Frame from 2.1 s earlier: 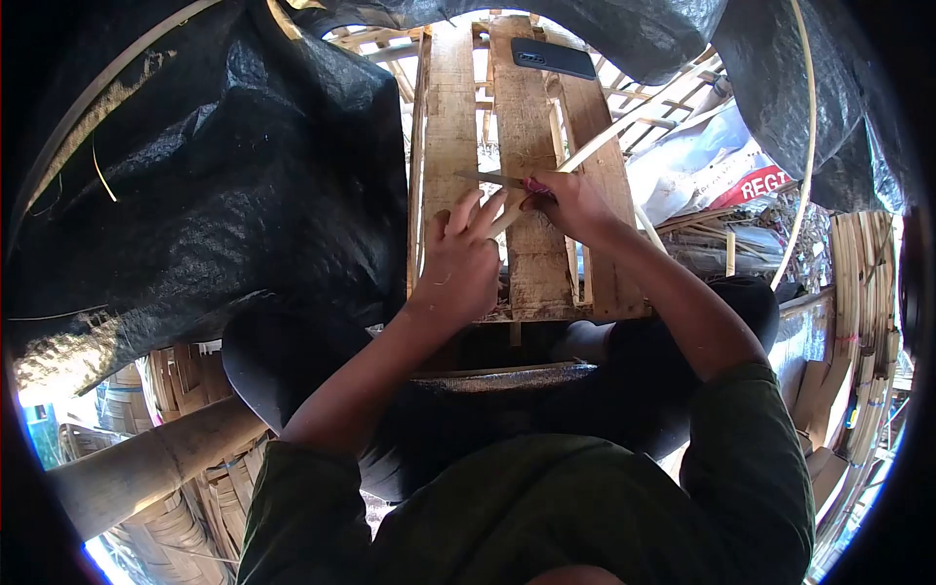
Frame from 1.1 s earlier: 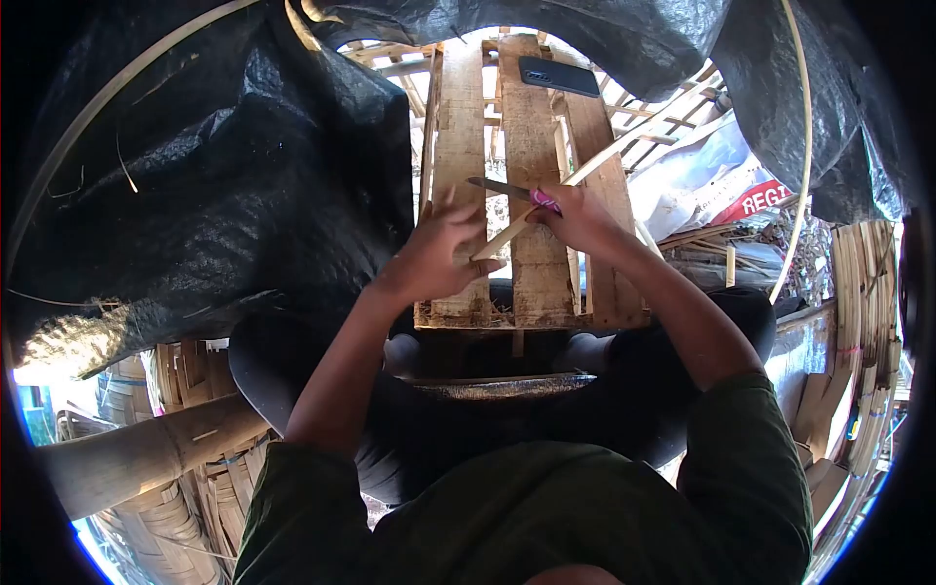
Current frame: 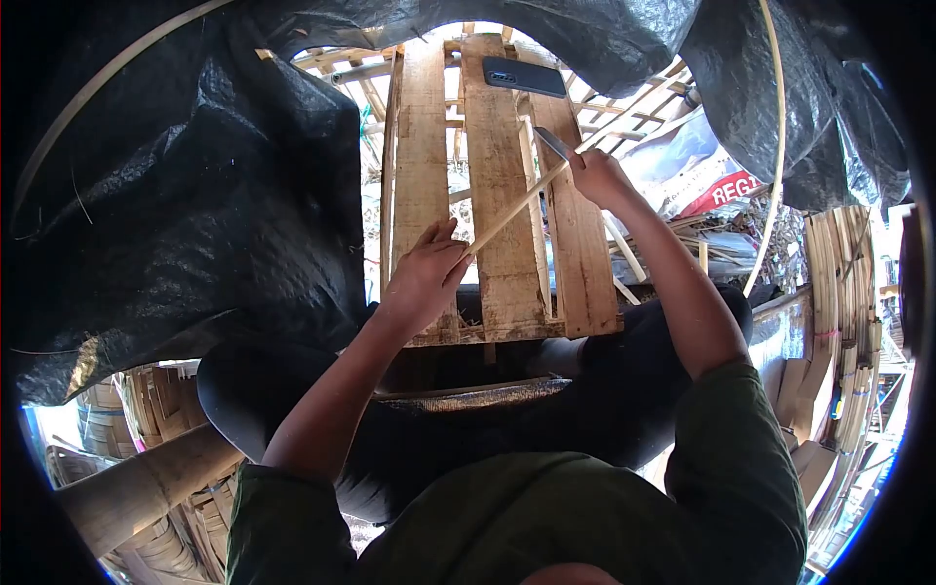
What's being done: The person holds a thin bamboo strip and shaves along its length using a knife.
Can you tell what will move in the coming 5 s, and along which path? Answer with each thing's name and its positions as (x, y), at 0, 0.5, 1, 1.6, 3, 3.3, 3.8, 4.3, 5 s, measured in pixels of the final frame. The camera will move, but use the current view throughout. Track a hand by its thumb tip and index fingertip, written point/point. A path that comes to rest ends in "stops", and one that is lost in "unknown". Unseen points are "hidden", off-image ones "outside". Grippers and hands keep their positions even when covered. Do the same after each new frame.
knife with pink handle: (565, 152) (545, 173) (525, 185) (505, 201) (523, 191) stops
left hand: (468, 256)/(463, 257) (467, 258)/(461, 260) (469, 260)/(466, 260) (466, 258)/(466, 252) (453, 238)/(460, 226) (448, 231)/(455, 212) (433, 220)/(437, 200) (438, 237)/(448, 229) (434, 235)/(446, 221)
right hand: (568, 151)/(580, 171) (546, 170)/(561, 198) (529, 182)/(548, 214) (510, 201)/(526, 220) (517, 208)/(527, 203) stops

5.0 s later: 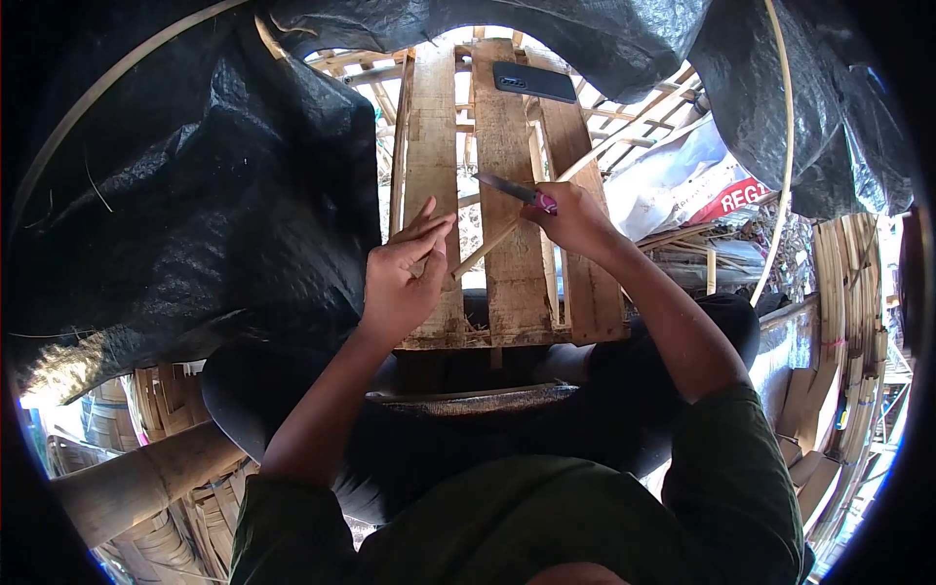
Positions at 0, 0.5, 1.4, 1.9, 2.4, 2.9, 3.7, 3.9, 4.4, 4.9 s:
knife with pink handle: (532, 196) (533, 196) (585, 157) (543, 183) (543, 180) (538, 175) (531, 203) stops
long thin bamboo strip: (570, 174) (583, 164) (605, 155) (590, 158) (580, 153) (580, 151) (596, 166) (586, 169) (575, 178) (577, 174)
left hand: (442, 239)/(454, 225) (467, 271)/(471, 255) (494, 247)/(502, 228) (496, 247)/(500, 228) (488, 235)/(487, 228) (485, 225)/(482, 222) (501, 259)/(499, 243) (440, 255)/(460, 227) (423, 315)/(420, 282) (420, 295)/(414, 287)
right hand: (525, 211)/(540, 209) (527, 211)/(541, 204) (595, 156)/(600, 171) (557, 186)/(565, 211) (538, 207)/(557, 215) (529, 204)/(543, 202) (533, 221)/(539, 200) (530, 223)/(542, 216) stops

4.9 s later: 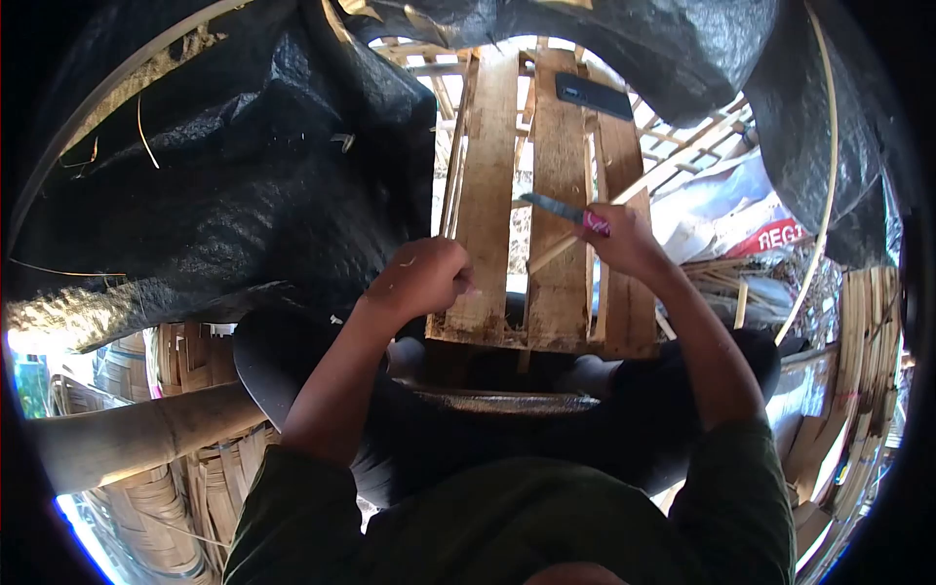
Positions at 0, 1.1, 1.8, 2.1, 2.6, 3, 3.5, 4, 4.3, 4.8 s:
knife with pink handle: (576, 215) (583, 229) (577, 233) (613, 176) (605, 186) (630, 165) (644, 177) (673, 128) (629, 179) (574, 198)
long thin bamboo strip: (629, 193) (654, 193) (647, 196) (647, 190) (646, 192) (646, 195) (641, 194) (653, 184) (638, 187) (630, 181)
left hand: (465, 289)/(460, 281) (521, 212)/(553, 199) (549, 300)/(547, 266) (543, 286)/(546, 267) (544, 283)/(544, 268) (546, 279)/(547, 269) (545, 278)/(548, 263) (544, 276)/(553, 252) (523, 271)/(535, 257) (516, 267)/(521, 239)
right hand: (578, 230)/(590, 226) (589, 248)/(598, 234) (585, 237)/(590, 237) (618, 188)/(624, 194) (595, 199)/(605, 204) (641, 175)/(645, 183) (647, 179)/(653, 192) (678, 153)/(673, 147) (629, 193)/(635, 171) (580, 213)/(590, 203)

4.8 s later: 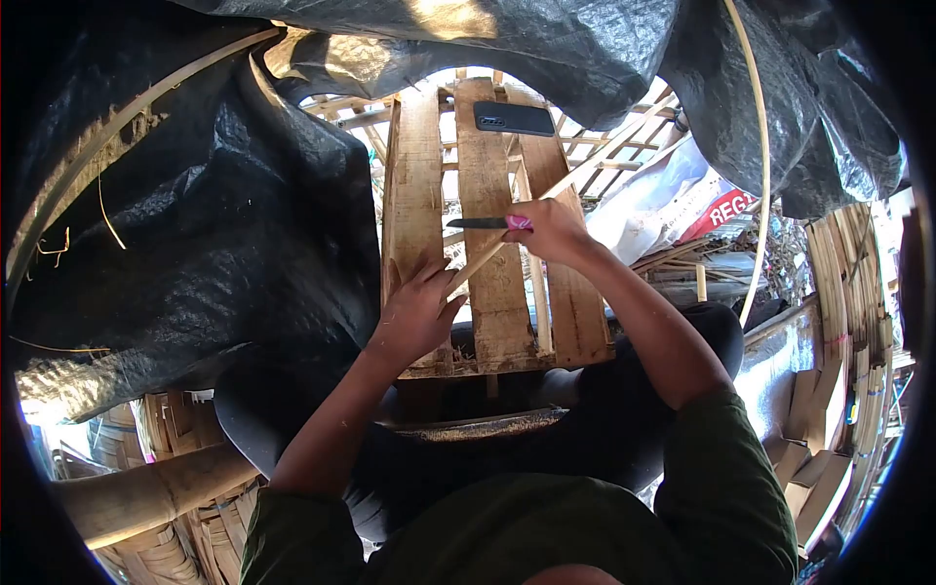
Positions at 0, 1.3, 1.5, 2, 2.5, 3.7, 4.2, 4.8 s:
knife with pink handle: (500, 222) (508, 224) (524, 207) (544, 197) (542, 200) (555, 198) (559, 193) (583, 171)
left hand: (453, 299)/(454, 271) (454, 282)/(455, 277) stops
right hand: (509, 235)/(518, 223) (517, 226)/(528, 247) (526, 207)/(539, 233) (543, 197)/(554, 219) (539, 201)/(550, 224) (557, 204)/(564, 227) (557, 200)/(564, 221) (577, 173)/(582, 194)

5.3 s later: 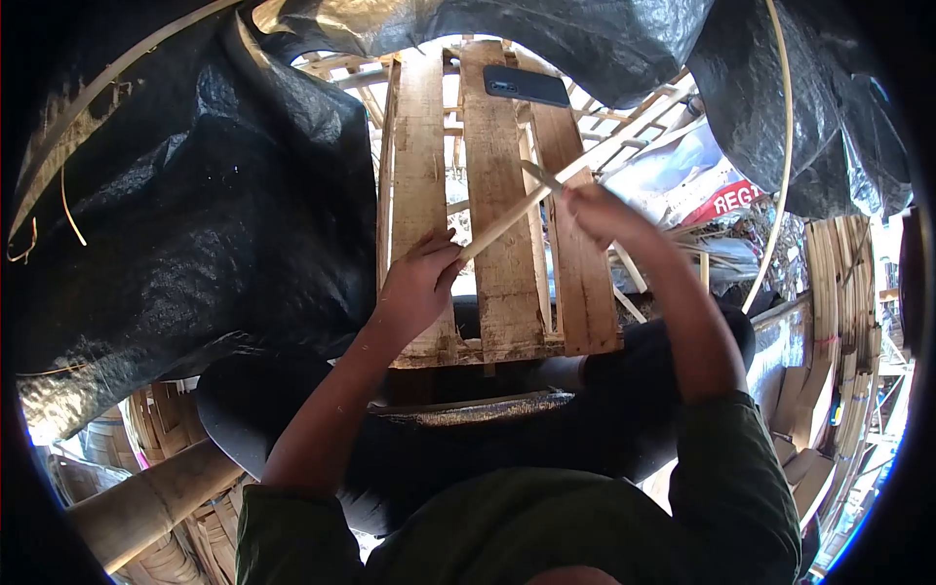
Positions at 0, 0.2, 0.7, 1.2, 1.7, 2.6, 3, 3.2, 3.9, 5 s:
knife with pink handle: (556, 186) (592, 180) (578, 179) (549, 192) (557, 182) (578, 162) (505, 225) (548, 241) (574, 208) (598, 140)
long thin bamboo strip: (567, 173) (569, 172) (569, 172) (570, 171) (572, 173) (569, 173) (572, 171) (565, 172) (578, 168) (580, 157)
left hand: (462, 262)/(464, 255) (463, 262)/(464, 253) (462, 261)/(462, 254) (462, 259)/(463, 251) (463, 261)/(463, 254) (463, 263)/(464, 256) (462, 261)/(462, 253) (459, 261)/(461, 251) (470, 256)/(472, 250) (472, 245)/(475, 236)
right hand: (566, 195)/(572, 215) (585, 175)/(583, 193) (576, 171)/(580, 194) (552, 203)/(558, 224) (557, 184)/(571, 211) (581, 167)/(586, 194) (518, 236)/(521, 242) (567, 237)/(582, 239) (588, 210)/(593, 217) (599, 141)/(606, 165)

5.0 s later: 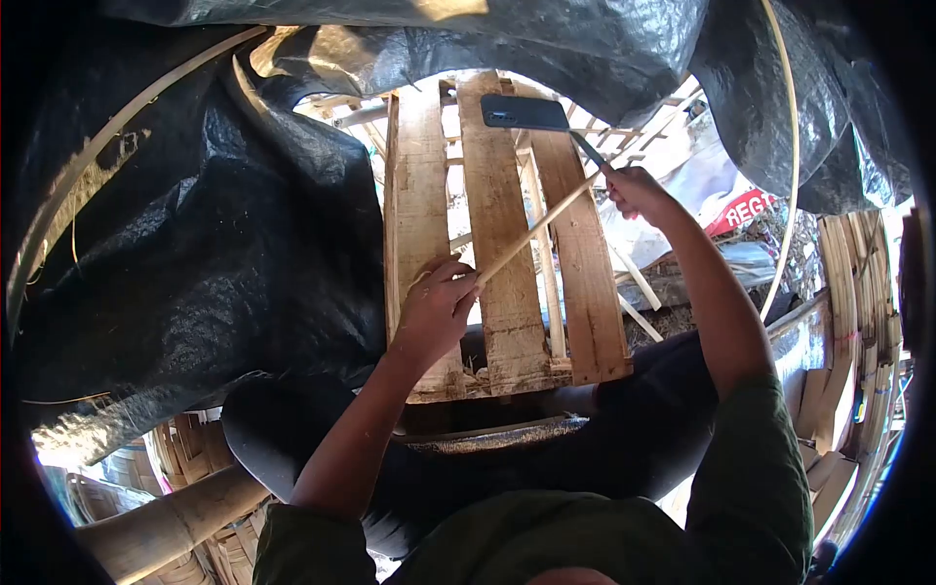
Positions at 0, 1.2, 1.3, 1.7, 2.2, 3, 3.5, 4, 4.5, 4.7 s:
knife with pink handle: (601, 164) (599, 178) (567, 197) (565, 201) (595, 181) (557, 205) (553, 209) (607, 174) (558, 221) (607, 202)
right hand: (602, 165)/(610, 189) (600, 184)/(602, 205) (571, 203)/(577, 216) (570, 210)/(578, 220) (594, 184)/(602, 199) (563, 212)/(576, 234) (558, 219)/(569, 245) (607, 176)/(603, 200) (560, 227)/(569, 254) (593, 198)/(596, 218)

